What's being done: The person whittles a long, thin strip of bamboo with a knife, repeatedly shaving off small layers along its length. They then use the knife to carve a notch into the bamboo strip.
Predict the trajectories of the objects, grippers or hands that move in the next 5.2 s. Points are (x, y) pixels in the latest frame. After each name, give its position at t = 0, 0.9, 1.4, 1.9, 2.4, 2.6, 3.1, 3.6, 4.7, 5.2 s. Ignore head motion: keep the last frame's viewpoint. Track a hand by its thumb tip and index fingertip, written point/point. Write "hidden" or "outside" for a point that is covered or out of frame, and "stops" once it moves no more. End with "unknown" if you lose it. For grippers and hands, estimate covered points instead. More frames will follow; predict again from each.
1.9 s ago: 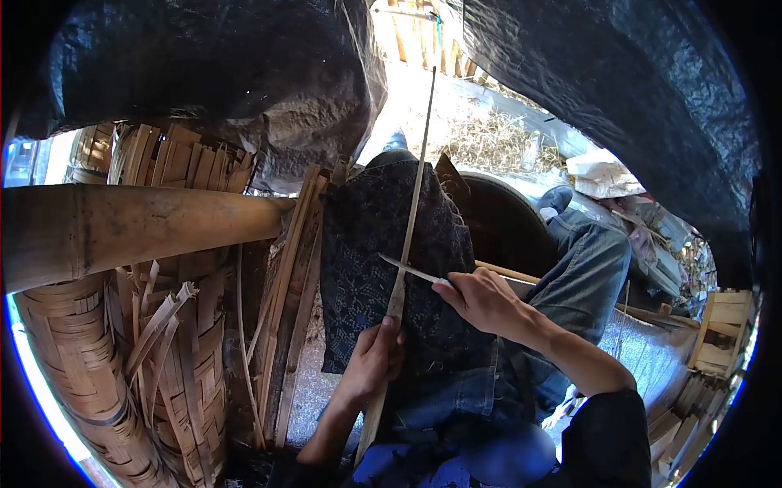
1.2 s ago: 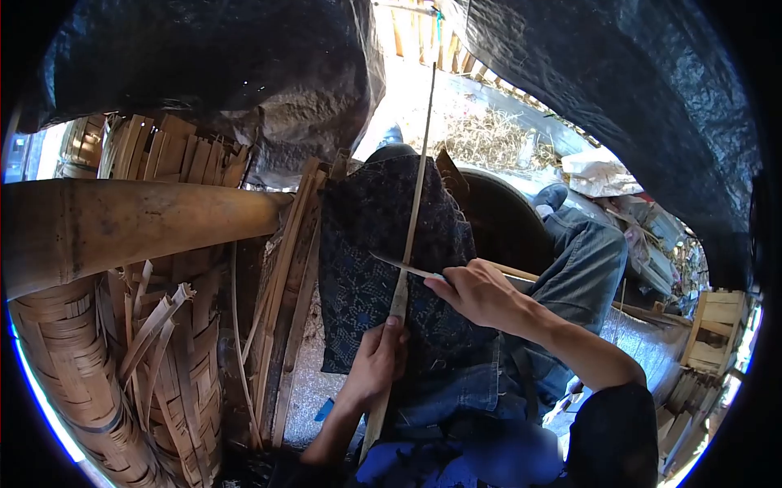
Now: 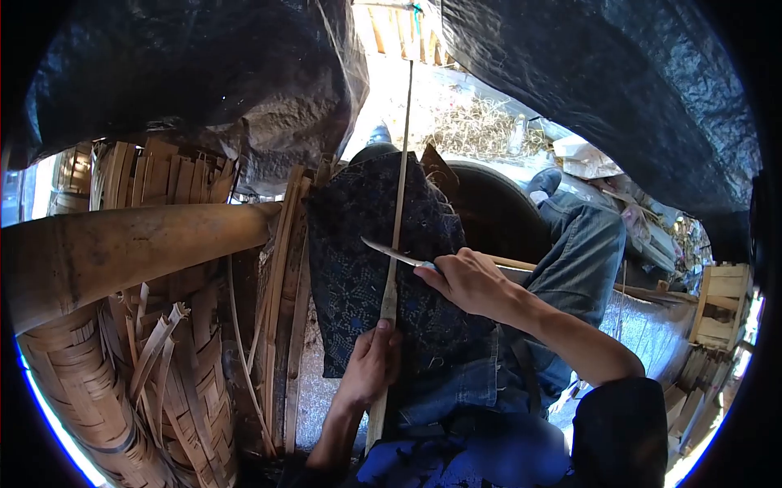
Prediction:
long thin bamboo strip: (393, 256) (398, 254) (394, 264) (400, 267) (399, 267) (399, 269) (387, 295) (386, 295) (399, 296) (401, 273)
knife with blue handle: (413, 261) (415, 256) (411, 252) (424, 244) (427, 227) (422, 217) (409, 195) hidden (431, 204) (428, 241)
left hand: (384, 317)/(396, 347) (384, 321)/(398, 347) (384, 320)/(396, 347) (389, 327)/(400, 353) (382, 345)/(390, 369) (382, 350)/(390, 378) (366, 403)/(373, 430) (360, 426)/(366, 448) (386, 386)/(389, 415) (389, 312)/(399, 340)
right hand: (419, 271)/(455, 284) (425, 272)/(449, 276) (415, 261)/(441, 267) (433, 250)/(457, 265) (432, 234)/(453, 250) (427, 222)/(456, 243) (416, 202)/(448, 223) (480, 128)/(479, 146) (439, 213)/(449, 228) (440, 244)/(462, 262)

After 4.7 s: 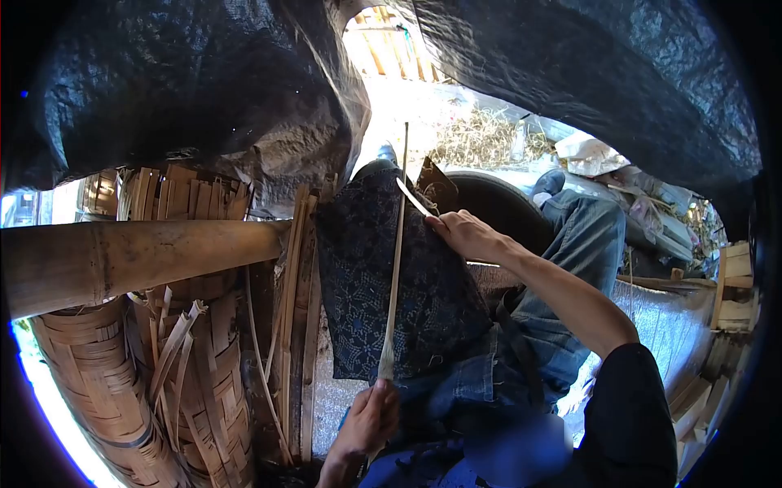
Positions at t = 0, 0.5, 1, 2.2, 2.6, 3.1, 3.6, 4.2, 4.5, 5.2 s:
long thin bamboo strip: (393, 295) (393, 273) (395, 276) (383, 311) (380, 324) (396, 272) (398, 276) (397, 271) (396, 266) (394, 260)
knife with blue handle: (424, 211) (416, 242) (414, 238) (404, 223) (423, 228) (452, 235) (422, 280) (416, 230) (416, 230) (412, 263)
left hand: (382, 380)/(386, 408) (383, 309)/(393, 335) (391, 316)/(402, 342) (359, 396)/(364, 421) (344, 444)/(349, 467) (384, 350)/(389, 378) (393, 350)/(404, 375) (391, 352)/(402, 377) (389, 348)/(400, 375) (379, 364)/(390, 389)
right hand: (431, 219)/(444, 233) (426, 244)/(451, 261) (416, 246)/(445, 261) (415, 231)/(445, 243) (441, 179)/(429, 169) (464, 246)/(474, 258) (429, 290)/(452, 289) (417, 240)/(441, 251) (418, 240)/(443, 249) (418, 270)/(449, 281)

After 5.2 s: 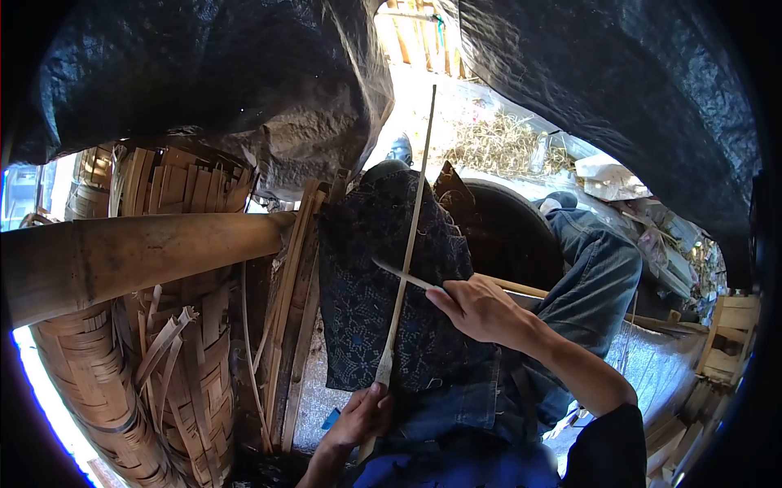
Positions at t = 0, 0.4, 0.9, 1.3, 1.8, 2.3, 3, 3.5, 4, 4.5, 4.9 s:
long thin bamboo strip: (403, 276) (408, 268) (403, 275) (402, 289) (392, 308) (377, 291) (336, 290) (362, 284) (406, 286) (403, 291) (404, 294)
knife with blue handle: (424, 284) (425, 300) (421, 293) (419, 258) (428, 198) (469, 240) (451, 315) (451, 224) (483, 240) (455, 276) (443, 292)
left hand: (376, 382)/(384, 408) (375, 374)/(384, 401) (379, 379)/(384, 408) (376, 395)/(382, 420) (349, 432)/(356, 449) (342, 425)/(349, 436) (319, 402)/(330, 424) (337, 403)/(345, 423) (366, 400)/(373, 424) (360, 398)/(366, 425) (355, 395)/(355, 421)
right hand: (429, 295)/(459, 307) (435, 312)/(460, 316) (423, 304)/(458, 313) (423, 270)/(453, 287) (434, 205)/(463, 224) (479, 242)/(488, 257) (455, 322)/(467, 320) (467, 234)/(463, 249) (490, 256)/(498, 256) (464, 289)/(474, 292) (452, 303)/(467, 302)

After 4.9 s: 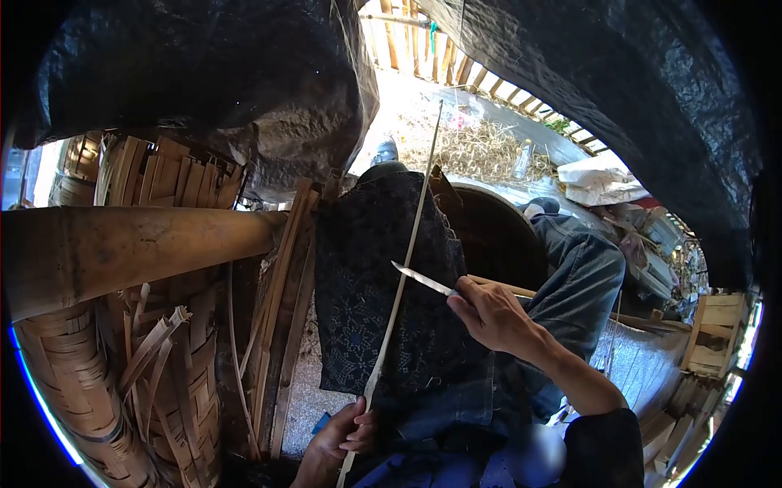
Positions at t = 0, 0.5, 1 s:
knife with blue handle: (442, 289) (427, 284) (429, 250)
left hand: (353, 397)/(355, 423) (357, 403)/(352, 426) (362, 389)/(385, 410)
right hand: (452, 299)/(465, 300) (430, 294)/(456, 301) (432, 259)/(449, 272)

